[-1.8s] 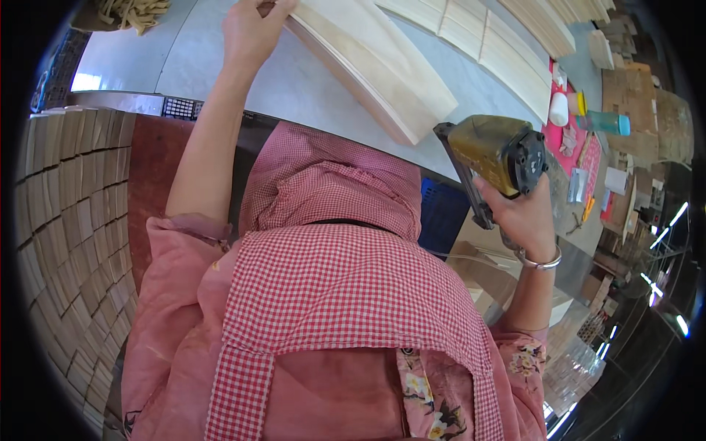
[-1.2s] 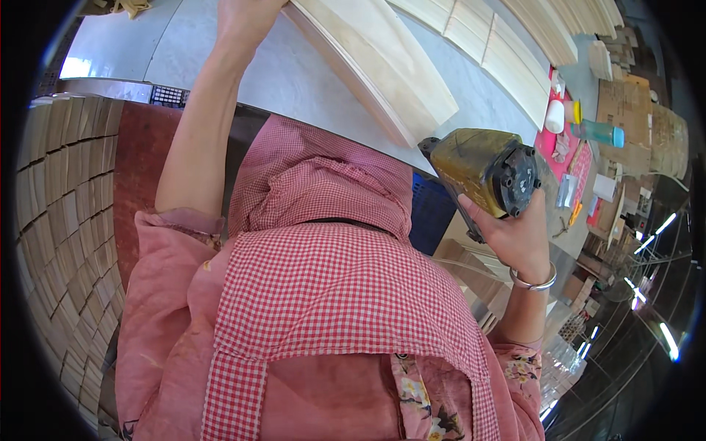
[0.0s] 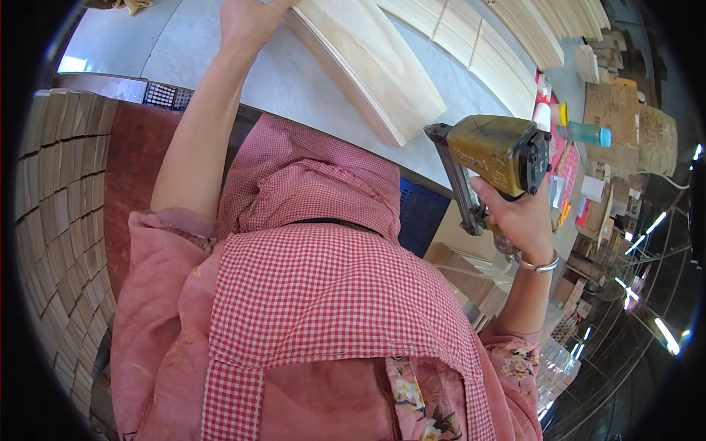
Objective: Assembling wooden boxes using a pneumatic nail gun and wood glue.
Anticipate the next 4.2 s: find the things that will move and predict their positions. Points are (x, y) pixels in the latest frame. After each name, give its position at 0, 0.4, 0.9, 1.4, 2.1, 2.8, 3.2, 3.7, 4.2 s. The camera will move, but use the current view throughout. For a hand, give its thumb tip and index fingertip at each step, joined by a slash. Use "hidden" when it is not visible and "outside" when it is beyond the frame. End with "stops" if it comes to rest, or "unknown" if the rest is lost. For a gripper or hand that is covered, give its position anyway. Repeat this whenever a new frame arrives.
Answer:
wooden box with base: (366, 64) (366, 66) (378, 67) (386, 81) (385, 81) (400, 81) (398, 82) (387, 76) (387, 75)
yellow pneumatic nail gun: (491, 158) (489, 155) (496, 170) (522, 170) (516, 160) (492, 146) (486, 146) (436, 143) (413, 139)
left hand: (284, 1)/outside (284, 3)/(274, 0) (329, 26)/outside (412, 110)/(422, 59) (406, 104)/(417, 53) (379, 102)/(392, 47) (376, 104)/(393, 41) (331, 118)/(335, 28) (331, 114)/(329, 26)
right hand: (475, 184)/(489, 162) (474, 181)/(486, 157) (482, 193)/(495, 173) (507, 189)/(514, 183) (501, 179)/(506, 175) (477, 171)/(487, 156) (474, 170)/(484, 156) (414, 179)/(430, 150) (383, 176)/(400, 145)

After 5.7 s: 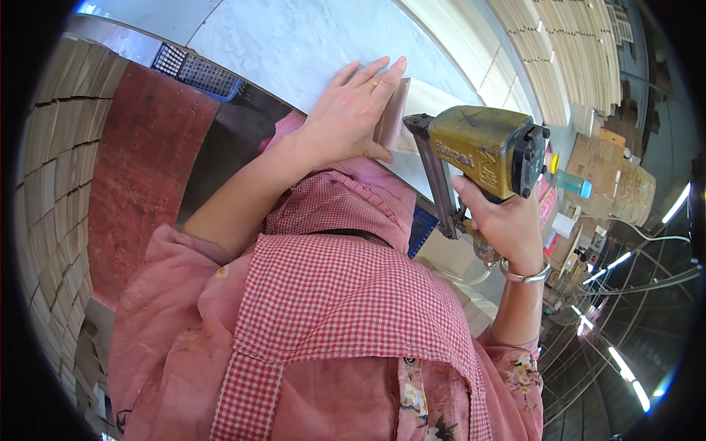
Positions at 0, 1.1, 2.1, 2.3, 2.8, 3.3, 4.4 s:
wooden box with base: (432, 110) (381, 77) hidden hidden hidden hidden hidden
yellow pneumatic nail gun: (480, 152) (507, 199) hidden hidden hidden (513, 212) (513, 212)
grooved wooden strip (box frame): (477, 77) (477, 77) (477, 77) (477, 77) (477, 77) (468, 69) (497, 37)
left hand: (386, 146)/(402, 65) (312, 141)/(326, 170) unknown
right hand: (458, 183)/(473, 160) (501, 210)/(514, 212) (432, 140)/(439, 132) (430, 146)/(439, 137) (435, 164)/(442, 157) (493, 136)/(507, 122) (507, 127)/(511, 123)

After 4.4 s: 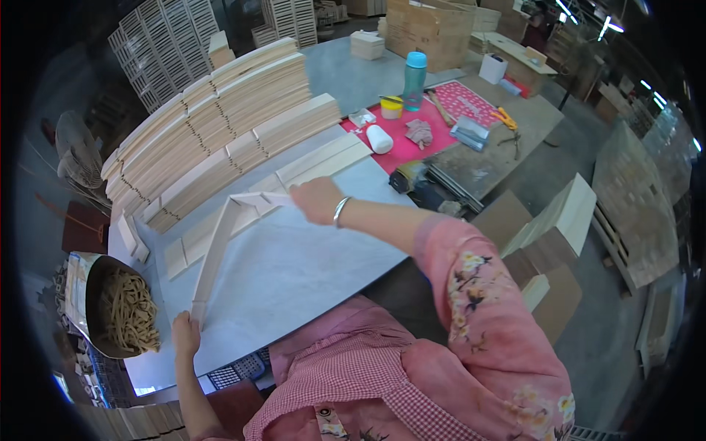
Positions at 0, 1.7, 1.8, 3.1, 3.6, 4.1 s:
grooved wooden strip (box frame): (232, 207) (261, 280) (262, 280) (251, 303) (274, 293) (277, 290)
tan rubber band: hidden hidden hidden (165, 298) (231, 269) (224, 274)
left hand: (193, 323)/(190, 325) (242, 329)/(212, 298) (244, 330)/(212, 298) (254, 329)/(224, 298) (265, 334)/(230, 300) (265, 336)/(220, 298)
right hand: (309, 202)/(305, 197) (280, 292)/(278, 285) (281, 292)/(278, 285) (173, 301)/(176, 296) (235, 249)/(237, 246) (225, 277)/(226, 275)

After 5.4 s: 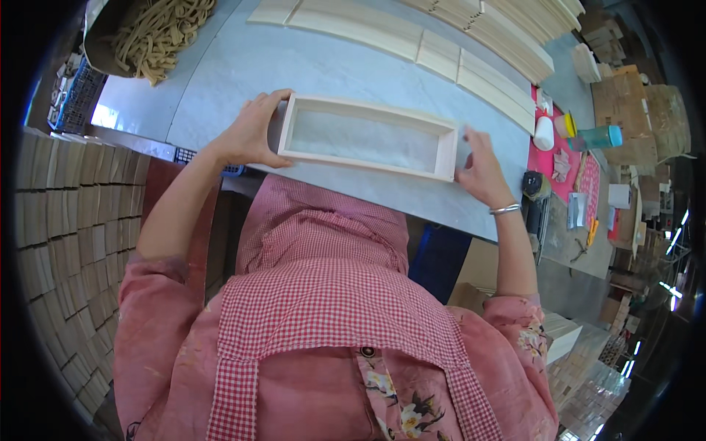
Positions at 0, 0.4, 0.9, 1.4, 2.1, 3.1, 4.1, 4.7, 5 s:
grooved wooden strip (box frame): (370, 138) (362, 137) (361, 129) (367, 134) (367, 136) (381, 126) (381, 126) (380, 117) (382, 115)
white glue bottle with red nozzle: (544, 132) (544, 132) (544, 132) (544, 132) (544, 132) (544, 132) (538, 140) (372, 146) (367, 139)
left hand: (284, 165)/(291, 98) (278, 161)/(279, 97) (271, 120)/(274, 116) (271, 135)/(272, 123) (275, 140)/(282, 123) (280, 103)/(284, 103) (302, 138)/(291, 116) (313, 141)/(305, 117) (314, 142)/(305, 117)
right hand: (458, 164)/(465, 132) (436, 170)/(440, 139) (424, 161)/(432, 132) (441, 169)/(446, 141) (445, 185)/(448, 166) (477, 141)/(471, 147) (540, 147)/(547, 147) (372, 160)/(404, 121) (368, 153)/(399, 113)

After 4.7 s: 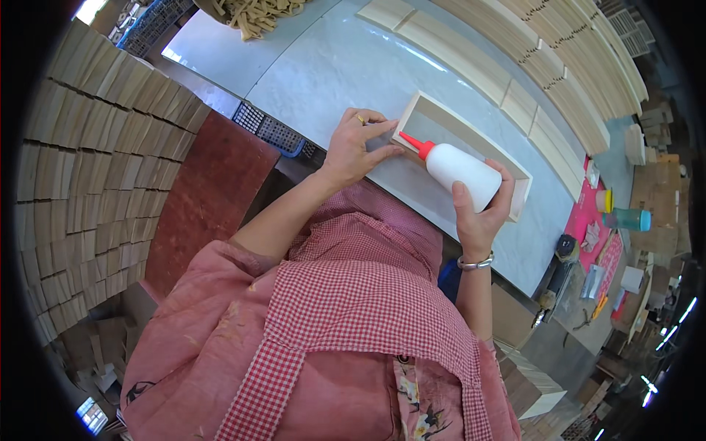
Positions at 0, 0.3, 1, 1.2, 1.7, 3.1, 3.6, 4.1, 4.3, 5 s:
white glue bottle with red nozzle: (460, 174) (458, 166) (480, 138) (498, 157) (541, 205) (518, 251) (462, 197) (474, 206) (502, 230) (541, 273)
left hand: (396, 150)/(396, 124) (397, 151)/(397, 125) (393, 152)/(395, 126) (392, 151)/(394, 125) (389, 149)/(393, 122) (383, 128)/(386, 127) (388, 130)/(387, 133) (381, 131)/(381, 133) (380, 129)/(379, 132) (374, 128)/(372, 129)
right hand: (452, 186)/(488, 161) (450, 179)/(488, 153) (468, 147)/(504, 129) (484, 164)/(519, 150) (525, 208)/(556, 203) (510, 256)/(535, 249) (450, 207)/(490, 188) (458, 212)/(498, 196) (483, 233)/(519, 223) (522, 274)/(548, 273)

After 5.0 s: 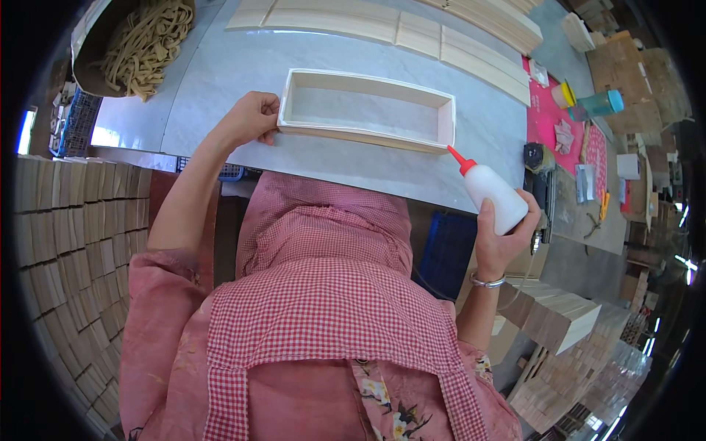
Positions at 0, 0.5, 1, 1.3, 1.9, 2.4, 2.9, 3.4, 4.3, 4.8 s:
grooved wooden strip (box frame): (367, 110) (374, 110) (383, 108) (376, 114) stops
white glue bottle with red nozzle: (493, 197) (535, 179) (550, 102) stops
thin wooden base panel: hidden hidden hidden hidden hidden (584, 319) (660, 282) (520, 137) (483, 163) (471, 163)
left hand: (277, 122)/(274, 125) (267, 132)/(272, 120) (263, 129)/(262, 127) (249, 131)/(251, 128) (242, 106)/(247, 95) (262, 117)/(268, 114) (265, 114)/(269, 113) (266, 108)/(266, 109) stops
right hand: (486, 204)/(517, 192) (518, 187)/(541, 188) (542, 105)/(552, 111) (549, 139)/(555, 145) (587, 293)/(584, 312) (573, 312)/(576, 326) (652, 275)/(652, 298) (492, 163)/(535, 162) (453, 195)/(492, 184) (451, 193)/(492, 180)

